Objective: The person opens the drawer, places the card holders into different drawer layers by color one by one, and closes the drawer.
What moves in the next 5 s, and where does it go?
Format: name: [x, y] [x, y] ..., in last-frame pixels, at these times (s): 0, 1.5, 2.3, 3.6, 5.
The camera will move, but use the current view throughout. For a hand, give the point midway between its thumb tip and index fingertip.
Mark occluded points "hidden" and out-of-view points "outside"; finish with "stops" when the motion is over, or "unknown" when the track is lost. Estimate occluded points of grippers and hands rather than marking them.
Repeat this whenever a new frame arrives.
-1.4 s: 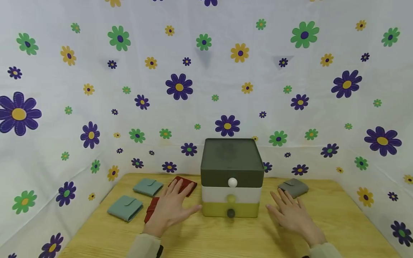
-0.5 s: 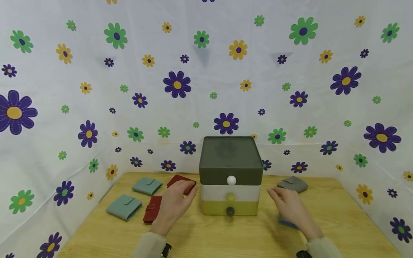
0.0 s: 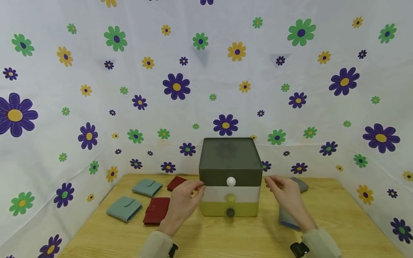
dark green drawer with white knob: [230, 178] [231, 177] [232, 178] [233, 187] [234, 197]
left hand: [199, 183] [225, 180] [225, 178] [226, 192] [228, 210]
right hand: [255, 175] [248, 153] stops

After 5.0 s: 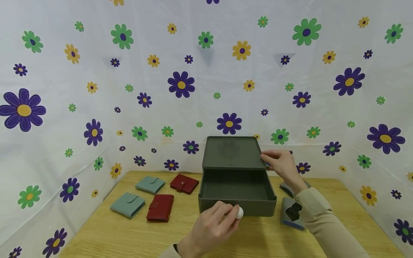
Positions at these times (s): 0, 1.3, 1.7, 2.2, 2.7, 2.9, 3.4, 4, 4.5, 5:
red card holder: [161, 207] [161, 207] [161, 207] [161, 207] [161, 207] [162, 207] [164, 206] [166, 203] [167, 194] [168, 179]
left hand: [231, 207] [191, 186] [179, 184] [163, 189] [157, 197] [159, 199] [162, 200] [160, 199] [161, 193] [162, 179]

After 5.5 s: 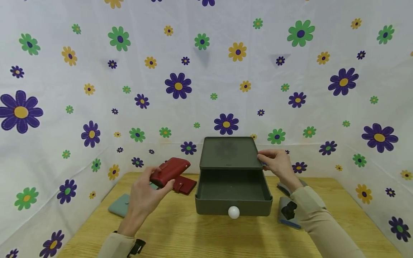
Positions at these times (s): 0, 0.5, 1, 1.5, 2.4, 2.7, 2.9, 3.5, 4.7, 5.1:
red card holder: [170, 171] [183, 166] [197, 174] [212, 180] [218, 182] [219, 182] [221, 181] [219, 187] stops
left hand: [164, 172] [174, 170] [188, 175] [201, 179] [212, 176] [211, 176] [212, 174] [208, 173] [181, 183] [181, 183]

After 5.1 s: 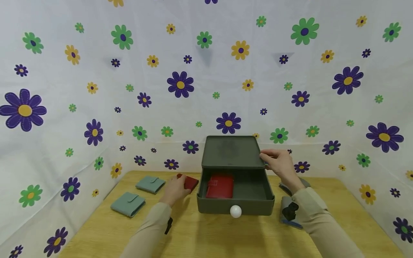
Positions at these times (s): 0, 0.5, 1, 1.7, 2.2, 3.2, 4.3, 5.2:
red card holder: [187, 183] [185, 182] [184, 182] [186, 187] [185, 190] [188, 188] [186, 187] [174, 173]
left hand: [183, 181] [185, 182] [186, 182] [181, 185] [184, 187] [183, 190] [176, 187] [172, 169]

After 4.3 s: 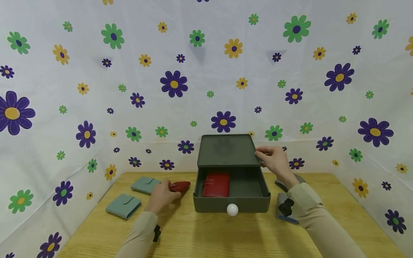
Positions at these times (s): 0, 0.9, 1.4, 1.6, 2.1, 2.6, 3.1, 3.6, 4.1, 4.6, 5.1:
red card holder: [180, 188] [170, 172] [170, 162] [173, 159] [179, 155] [193, 159] [212, 168] [220, 178] [225, 182] [233, 183] [233, 185]
left hand: [172, 188] [167, 169] [166, 163] [167, 160] [173, 157] [184, 160] [200, 167] [209, 171] [216, 174] [220, 175] [216, 173]

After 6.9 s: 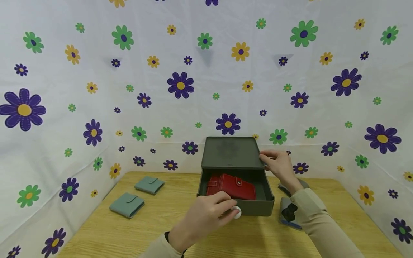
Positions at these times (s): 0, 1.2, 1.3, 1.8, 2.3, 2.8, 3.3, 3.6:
dark green drawer with white knob: [236, 194] [235, 192] [235, 192] [234, 189] [233, 185] [233, 181] [233, 179] [233, 176]
left hand: [230, 206] [232, 205] [232, 204] [230, 196] [230, 190] [229, 185] [229, 180] [229, 178]

